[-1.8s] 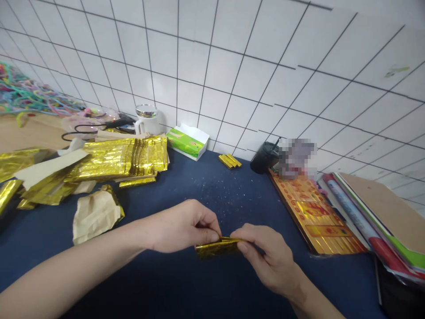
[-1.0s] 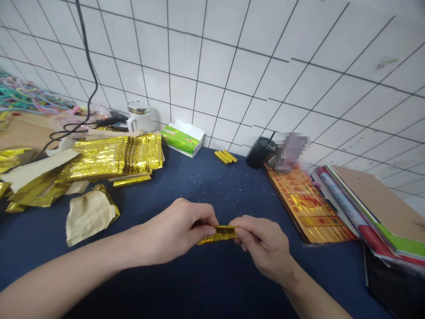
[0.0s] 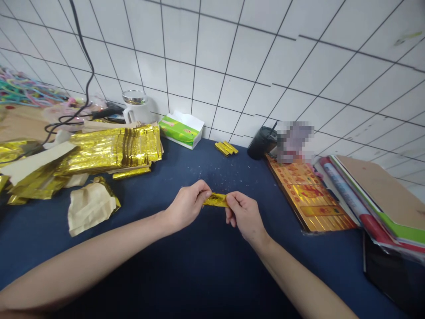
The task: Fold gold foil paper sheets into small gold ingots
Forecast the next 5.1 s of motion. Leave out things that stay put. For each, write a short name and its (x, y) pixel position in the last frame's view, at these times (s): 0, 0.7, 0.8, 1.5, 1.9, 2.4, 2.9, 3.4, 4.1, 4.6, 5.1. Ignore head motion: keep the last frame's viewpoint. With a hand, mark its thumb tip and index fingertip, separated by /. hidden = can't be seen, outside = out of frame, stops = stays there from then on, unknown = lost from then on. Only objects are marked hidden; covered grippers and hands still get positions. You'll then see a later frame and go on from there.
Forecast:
folded gold foil paper: (216, 200) (213, 209) (212, 210) (212, 210) (212, 211) (209, 208) (211, 210) (215, 216) (212, 213) (212, 212) (211, 208)
left hand: (209, 191)/(208, 198) (205, 217)/(204, 217) (203, 217)/(205, 216) (204, 221)/(207, 215) (202, 252)/(209, 213) (204, 251)/(210, 212) (199, 243)/(209, 208) (215, 251)/(220, 202) unknown
right hand: (228, 194)/(224, 204) (229, 214)/(221, 211) (227, 217)/(221, 212) (223, 227)/(216, 214) (220, 243)/(218, 215) (201, 246)/(208, 208) (206, 253)/(215, 214) (202, 260)/(212, 218) (209, 260)/(216, 220) (219, 233)/(217, 214) (201, 249)/(207, 209)

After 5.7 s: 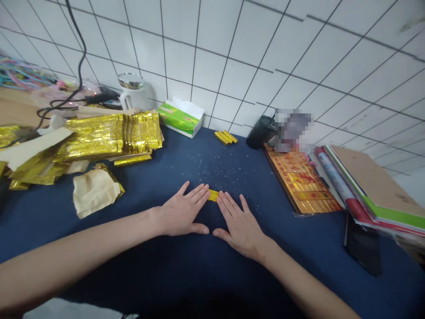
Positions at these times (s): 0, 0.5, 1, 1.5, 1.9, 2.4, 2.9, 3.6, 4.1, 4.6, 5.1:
left hand: (212, 234)/(215, 193) (206, 230)/(212, 194) (202, 227)/(210, 193) (202, 227)/(210, 193) (226, 240)/(227, 194) unknown

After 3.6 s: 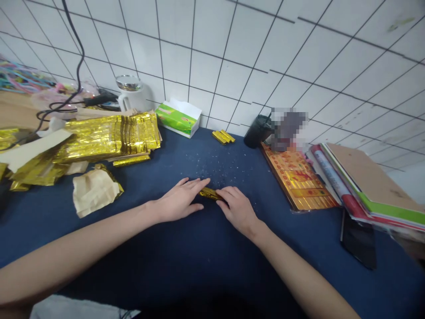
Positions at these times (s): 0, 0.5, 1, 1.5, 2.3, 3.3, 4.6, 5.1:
left hand: (202, 206)/(211, 181) (205, 205)/(209, 203) (208, 210)/(211, 197) (200, 202)/(211, 198) (199, 200)/(198, 203) (199, 194)/(196, 200) (199, 193)/(193, 196) (198, 193)/(194, 194)
right hand: (220, 200)/(214, 193) (223, 192)/(217, 194) (216, 207)/(213, 188) (226, 194)/(217, 189) (221, 201)/(218, 202) (219, 195)/(216, 198) stops

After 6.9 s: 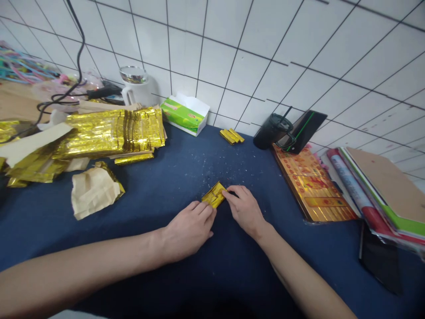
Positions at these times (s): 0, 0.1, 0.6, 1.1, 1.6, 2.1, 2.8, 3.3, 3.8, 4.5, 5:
folded gold foil paper: (214, 196) (214, 196) (215, 195) (214, 196) (215, 197) (214, 199) (219, 206) (217, 206) (217, 208) (213, 206) (214, 205)
left hand: (213, 232)/(215, 211) (214, 233)/(216, 212) (215, 238)/(217, 214) (215, 239)/(216, 215) (215, 241)/(217, 214) (211, 225)/(208, 216) (210, 205)/(216, 202) (213, 208)/(218, 203) (210, 205)/(213, 200) (206, 218)/(207, 214) (201, 214)/(206, 212)
right hand: (228, 197)/(220, 193) (226, 198)/(220, 193) (220, 197)/(225, 187) (228, 188)/(228, 180) (227, 190)/(214, 185) (227, 200)/(222, 193) (227, 211)/(224, 210) (218, 221)/(217, 220) (224, 213)/(215, 214) stops

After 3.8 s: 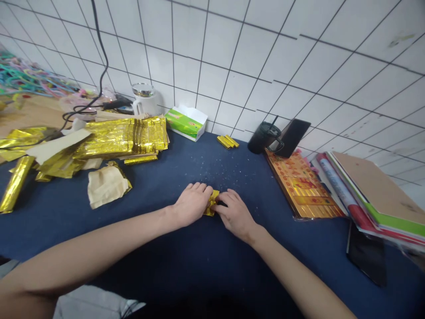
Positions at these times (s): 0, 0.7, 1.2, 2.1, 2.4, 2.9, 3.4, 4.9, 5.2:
left hand: (206, 200)/(209, 197) (202, 212)/(204, 208) (199, 208)/(203, 207) (197, 204)/(204, 203) (200, 197)/(202, 197) (205, 212)/(210, 204) (200, 233)/(206, 208) (211, 250)/(209, 208) (210, 251)/(209, 207)
right hand: (219, 207)/(211, 209) (218, 207)/(212, 207) (218, 205)/(213, 209) (215, 199)/(212, 203) (215, 199)/(213, 204) (215, 200)/(211, 204) (218, 208)/(212, 210) (206, 221)/(207, 189) (202, 234)/(202, 196)

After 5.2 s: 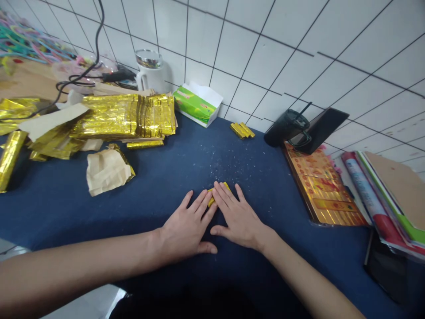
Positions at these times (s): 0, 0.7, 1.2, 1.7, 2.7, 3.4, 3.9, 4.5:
left hand: (218, 251)/(218, 203) (218, 250)/(217, 203) (218, 249)/(217, 204) (216, 248)/(217, 204) (210, 200)/(210, 202) (208, 199)/(211, 200) (211, 234)/(214, 199) (211, 232)/(212, 199)
right hand: (210, 232)/(212, 190) (212, 214)/(215, 185) (220, 204)/(223, 178) (217, 209)/(217, 183) (225, 195)/(224, 199) (226, 192)/(223, 196) (223, 211)/(218, 196) (214, 219)/(220, 195)

